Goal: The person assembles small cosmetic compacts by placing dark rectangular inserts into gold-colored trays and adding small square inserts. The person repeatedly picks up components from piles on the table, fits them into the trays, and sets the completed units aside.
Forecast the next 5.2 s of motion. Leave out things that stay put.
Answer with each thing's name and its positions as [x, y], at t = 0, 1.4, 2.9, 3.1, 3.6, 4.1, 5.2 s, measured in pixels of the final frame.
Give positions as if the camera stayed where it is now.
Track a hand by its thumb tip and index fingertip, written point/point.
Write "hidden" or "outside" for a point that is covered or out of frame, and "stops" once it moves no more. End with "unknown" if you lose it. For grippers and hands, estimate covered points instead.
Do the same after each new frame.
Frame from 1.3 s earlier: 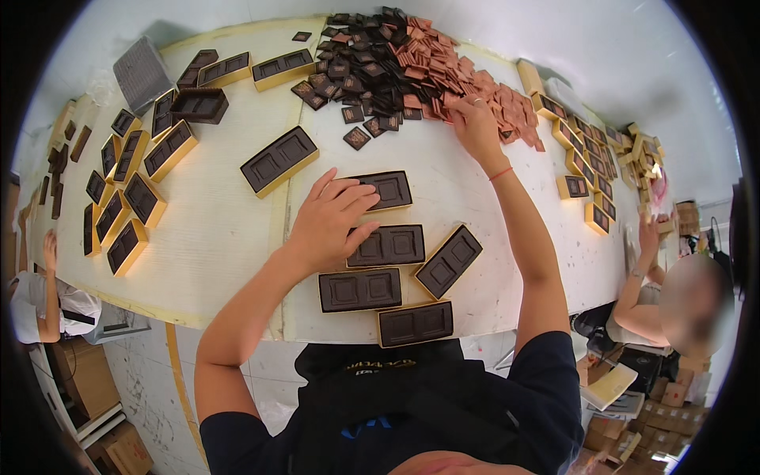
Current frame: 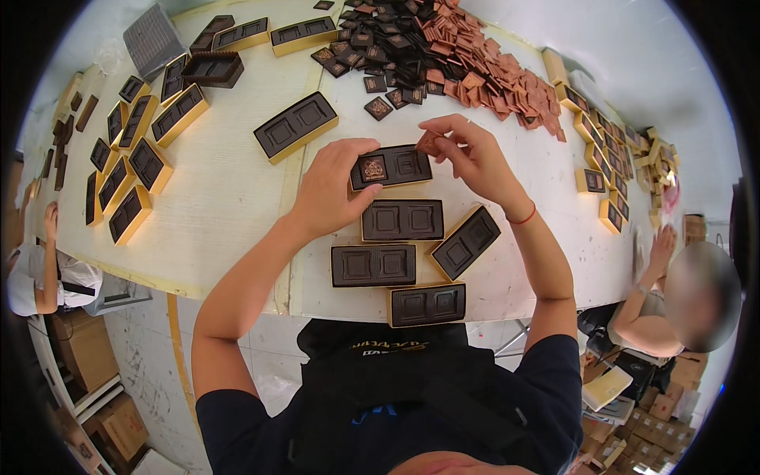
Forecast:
gold tray with dark insert: [391, 167] [398, 174] [553, 162] stops
gold tray with dark insert: [403, 220] [403, 220] [400, 190] stops
copper square insert: [429, 144] hidden [553, 157] stops
dark square insert: hidden hidden [402, 120] [389, 175] [378, 198] [381, 190] [380, 191]
copper square insert: hidden hidden hidden hidden hidden [459, 106] [411, 189]
left hand: [373, 185]/[375, 146] [379, 196]/[382, 172] [385, 215]/[382, 160] [386, 216]/[375, 151] [379, 214]/[380, 178] [374, 211]/[374, 191] [375, 212]/[376, 193]
right hand: [439, 144]/[423, 128] [425, 217]/[410, 173] [406, 130]/[403, 117] [394, 181]/[393, 168] [392, 189]/[388, 179] [464, 112]/[458, 106] [428, 205]/[409, 185]

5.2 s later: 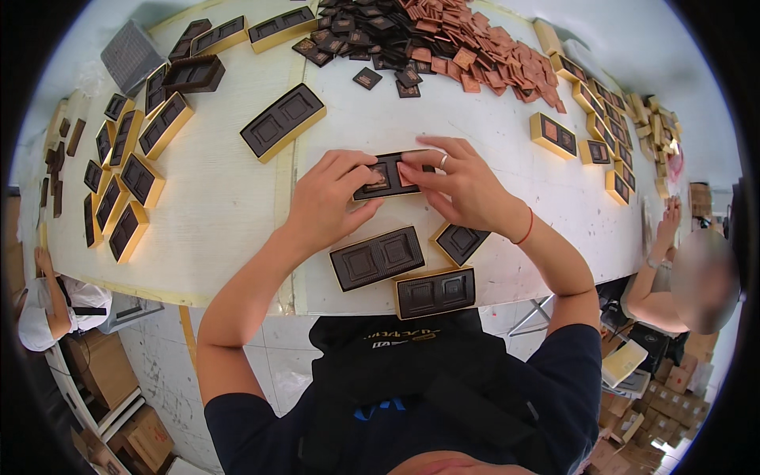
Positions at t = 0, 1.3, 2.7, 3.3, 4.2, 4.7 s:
gold tray with dark insert: [392, 176] [543, 147] stops
gold tray with dark insert: [376, 258] [385, 183] [382, 178] [386, 181] [386, 181] [504, 131]
dark square insert: [376, 178] [541, 135] stops
copper square insert: [407, 173] [551, 160] stops
dark square insert: hidden [396, 139] [364, 180] [367, 184] [367, 184] hidden
copper square insert: hidden hidden [473, 74] [401, 176] [400, 178] hidden
left hand: [373, 200]/[372, 181] [367, 216]/[368, 162] [358, 205]/[358, 166] [374, 209]/[375, 157] [373, 204]/[374, 160] [377, 205]/[386, 166]
right hand: [427, 188]/[406, 169] [407, 132]/[395, 124] [481, 85]/[477, 77] [415, 172]/[408, 167] [394, 217]/[372, 148] [494, 155]/[492, 113]

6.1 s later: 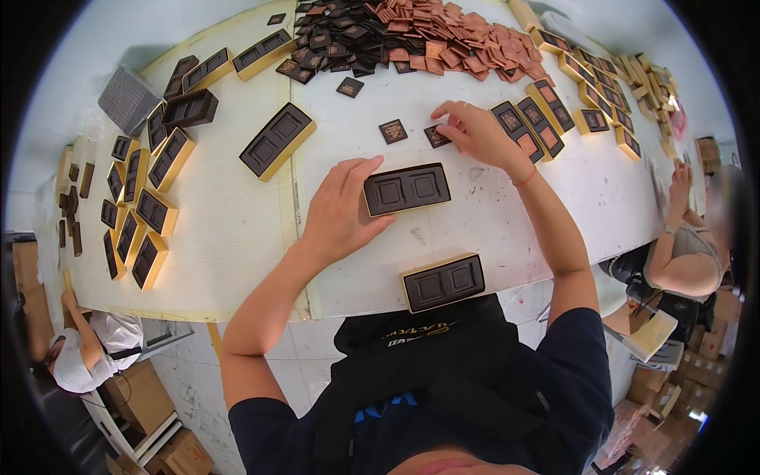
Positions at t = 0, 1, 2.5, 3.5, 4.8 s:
gold tray with dark insert: [406, 190] [404, 192] [403, 190] [410, 192] [489, 144]
gold tray with dark insert: [277, 140] [277, 140] [277, 140] [277, 140] [377, 181]
dark square insert: [437, 135] [388, 197] [384, 192] [393, 194] [483, 130]
copper square insert: hidden hidden [421, 180] [427, 195] [501, 157]
dark square insert: [393, 131] [393, 131] [393, 131] [393, 131] [367, 183]
left hand: [387, 219]/[380, 158] [389, 219]/[386, 165] [378, 218]/[382, 204] [372, 207]/[368, 183] [367, 209]/[352, 153]
right hand: [439, 141]/[435, 120] [413, 224]/[391, 194] [432, 181]/[418, 175] [427, 214]/[410, 179] [372, 178]/[365, 173]

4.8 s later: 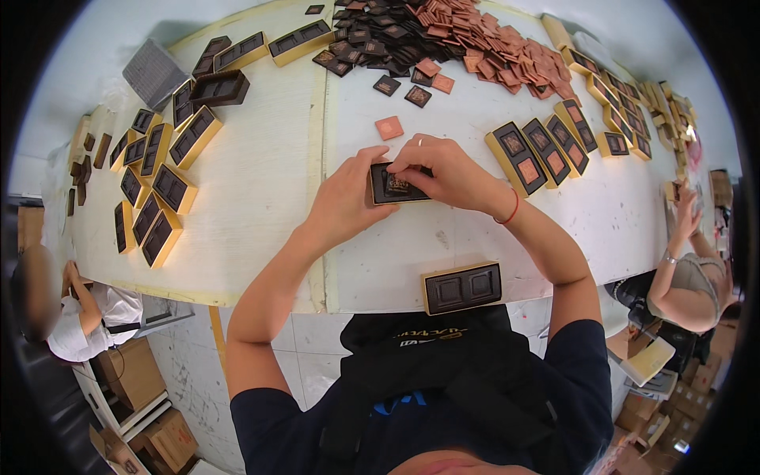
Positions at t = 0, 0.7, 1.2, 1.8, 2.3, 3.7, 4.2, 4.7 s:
gold tray with dark insert: [462, 289] [462, 289] [462, 289] [462, 289] [462, 289] [415, 193] [412, 186] [414, 186]
gold tray with dark insert: [406, 182] [416, 179] [415, 180] [417, 180] [411, 180] [552, 140] stops
dark square insert: [398, 182] [399, 178] [397, 180] [399, 182] [396, 183] [550, 125] stops
copper square insert: hidden [487, 67] [489, 70] [439, 161] [429, 179] [563, 150] stops
copper square insert: [388, 128] [388, 128] [388, 128] [388, 128] [388, 128] [385, 114] [413, 164] [402, 178]
left hand: [392, 208]/[384, 151] [396, 205]/[406, 194] [394, 204]/[405, 195] [393, 208]/[395, 198] [391, 206]/[388, 200] [387, 221]/[389, 175] [395, 212]/[389, 171] [393, 211]/[392, 167]
right hand: [402, 178]/[396, 172] [484, 73]/[490, 68] [486, 69]/[490, 66] [446, 151]/[435, 143] [441, 188]/[424, 175] [396, 128]/[391, 117] [430, 166]/[425, 165] [407, 172]/[399, 170]

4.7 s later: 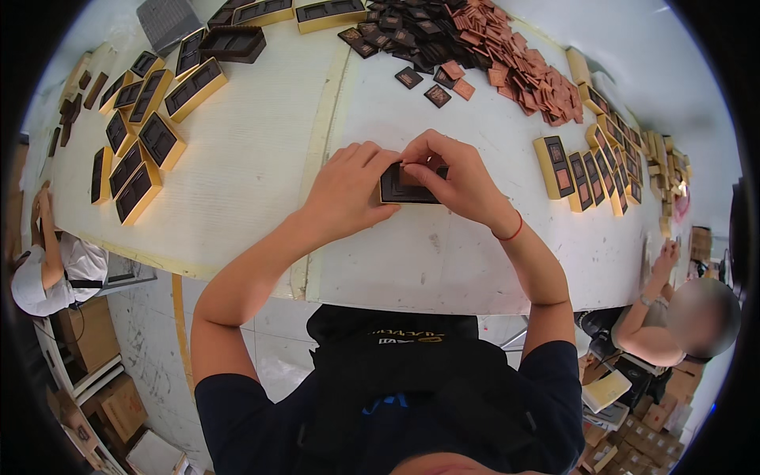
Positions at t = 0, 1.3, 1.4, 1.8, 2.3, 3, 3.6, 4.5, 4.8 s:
gold tray with dark insert: [416, 184] [418, 184] [415, 183] [416, 184] [412, 184] [412, 187] [552, 194] stops
gold tray with dark insert: [195, 89] [195, 89] [195, 89] [195, 89] [195, 89] [195, 89] [197, 88] [365, 123] [419, 158]
copper square insert: [411, 175] [396, 182] [393, 182] [393, 184] [388, 185] [389, 186] [456, 181] [547, 179] [547, 179]
dark square insert: [437, 95] [432, 102] [427, 110] [434, 119] [443, 166] [427, 188] [555, 206] stops
dark square insert: [408, 77] [408, 77] [408, 77] [408, 77] [408, 77] [408, 77] [408, 77] [423, 88] [413, 147]
left hand: [389, 206]/[397, 161] [400, 203]/[407, 162] [399, 204]/[406, 162] [403, 206]/[410, 162] [402, 205]/[408, 163] [401, 210]/[412, 166] [213, 92]/[194, 73] [352, 150]/[355, 102] [402, 184]/[405, 115]
right hand: [413, 170]/[407, 165] [427, 115]/[445, 91] [437, 116]/[450, 94] [415, 124]/[432, 108] [451, 170]/[442, 154] [428, 219]/[422, 196] [488, 196]/[497, 159] [436, 87]/[432, 90] [425, 135]/[427, 136]

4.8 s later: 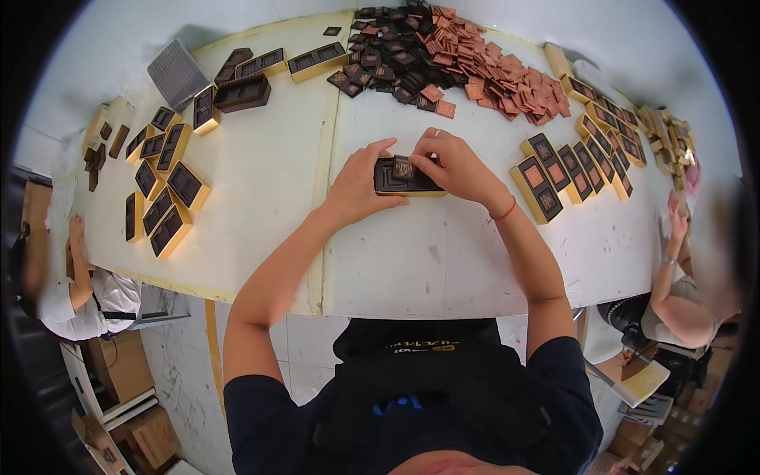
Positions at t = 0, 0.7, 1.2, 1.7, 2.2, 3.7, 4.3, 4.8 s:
gold tray with dark insert: [410, 177] [417, 175] [413, 175] [411, 175] [410, 174] [537, 155] stops
gold tray with dark insert: [188, 186] [188, 186] [188, 186] [188, 186] [188, 186] [425, 203] [427, 204] [436, 205]
dark square insert: [403, 169] [401, 177] [398, 177] [398, 176] hidden [534, 142] stops
copper square insert: [445, 108] [447, 109] [451, 142] [427, 174] hidden [546, 165] stops
copper square insert: [432, 93] [432, 93] [432, 93] [432, 93] [432, 93] [435, 183] [420, 203] [425, 201]
left hand: [403, 204]/[395, 141] [386, 198]/[397, 178] [387, 197]/[394, 181] [388, 199]/[387, 186] [327, 156]/[322, 139] [408, 225]/[407, 170] [408, 225]/[416, 185] [408, 223]/[429, 203]
right hand: [414, 156]/[416, 157] [445, 119]/[447, 106] [446, 141]/[447, 133] [437, 170]/[439, 164] [425, 193]/[404, 168] [435, 179]/[429, 168] [431, 198]/[431, 191] [469, 153]/[464, 147]

